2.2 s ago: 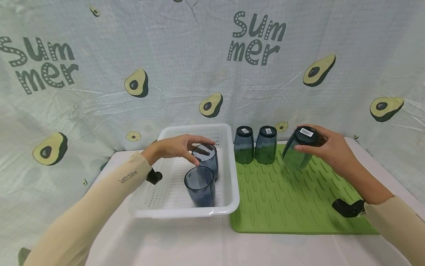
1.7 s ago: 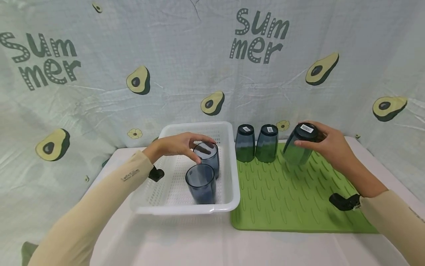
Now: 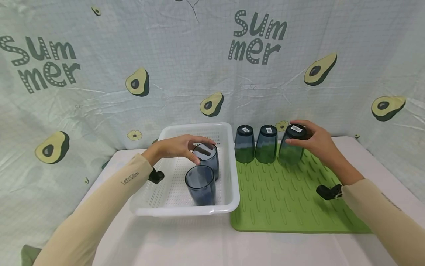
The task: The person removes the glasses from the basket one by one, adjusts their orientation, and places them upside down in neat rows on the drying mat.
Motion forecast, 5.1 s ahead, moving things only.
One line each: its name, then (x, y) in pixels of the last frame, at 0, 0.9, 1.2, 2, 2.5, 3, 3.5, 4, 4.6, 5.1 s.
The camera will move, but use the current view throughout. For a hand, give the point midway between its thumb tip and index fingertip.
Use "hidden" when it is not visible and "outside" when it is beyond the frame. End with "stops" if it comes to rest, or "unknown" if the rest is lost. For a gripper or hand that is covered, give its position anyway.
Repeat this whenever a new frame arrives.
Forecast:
blue translucent glass: (207, 160) (207, 160) (207, 160) (207, 160) (207, 160) (207, 160) (207, 160) (207, 160) (206, 157) (203, 142)
left hand: (206, 154) (206, 154) (205, 154) (206, 154) (206, 154) (206, 154) (206, 154) (205, 154) (204, 153) (201, 137)

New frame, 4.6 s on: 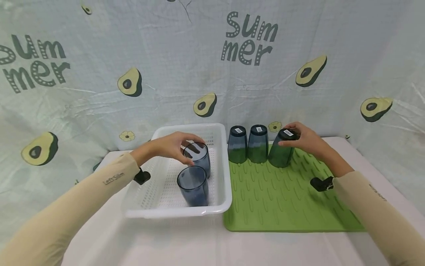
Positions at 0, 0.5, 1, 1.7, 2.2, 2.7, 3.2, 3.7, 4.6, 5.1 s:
blue translucent glass: (199, 158) (196, 143) (192, 140) (195, 143) (198, 145) (201, 145) (205, 147) (211, 148) (227, 148) (231, 151)
left hand: (197, 154) (194, 138) (189, 135) (189, 139) (192, 143) (195, 143) (199, 143) (205, 144) (219, 144) (224, 147)
right hand: (278, 135) (280, 136) (282, 134) (281, 133) (276, 135) (270, 137) (263, 142) (258, 146) (248, 158) (244, 160)

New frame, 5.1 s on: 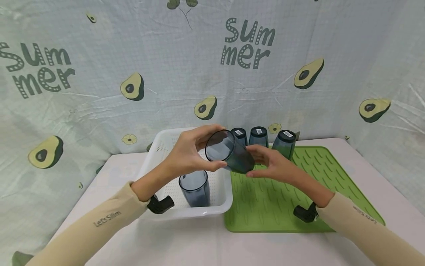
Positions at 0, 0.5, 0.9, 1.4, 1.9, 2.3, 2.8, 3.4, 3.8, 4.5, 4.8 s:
blue translucent glass: (230, 151) (233, 150) (235, 151) (233, 151) (231, 150) (230, 149) (234, 148) (253, 148) (259, 152) (269, 153) (272, 153)
left hand: (223, 148) (223, 145) (220, 147) (215, 153) (217, 155) (219, 155) (218, 153) (197, 165) (193, 168) (193, 175) (194, 181)
right hand: (243, 161) (245, 160) (249, 158) (250, 143) (232, 141) (226, 145) (230, 144) (245, 144) (253, 144) (265, 142) (269, 142)

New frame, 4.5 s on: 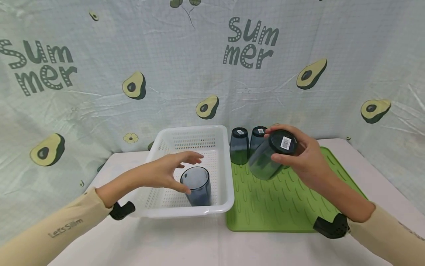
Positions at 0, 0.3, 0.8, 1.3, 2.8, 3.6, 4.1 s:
blue translucent glass: (272, 154) (275, 154) (275, 156) (276, 158) (282, 157) (297, 153) (300, 153)
blue translucent glass: (197, 187) (197, 187) (196, 184) (195, 179) (191, 175) stops
right hand: (268, 143) (271, 143) (271, 144) (272, 147) (276, 147) (290, 142) (294, 140)

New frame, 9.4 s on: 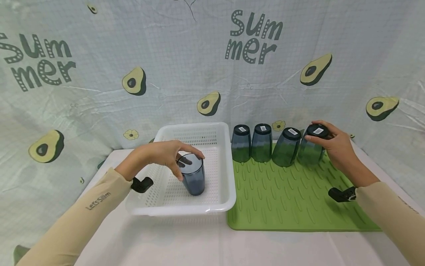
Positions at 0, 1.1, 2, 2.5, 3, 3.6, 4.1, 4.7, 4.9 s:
blue translucent glass: (193, 174) (193, 174) (192, 173) (195, 173) (201, 167) (203, 163) (200, 161) (198, 158) (197, 157)
left hand: (191, 170) (191, 169) (190, 166) (194, 166) (202, 164) (200, 160) (193, 157) (188, 154) (187, 153)

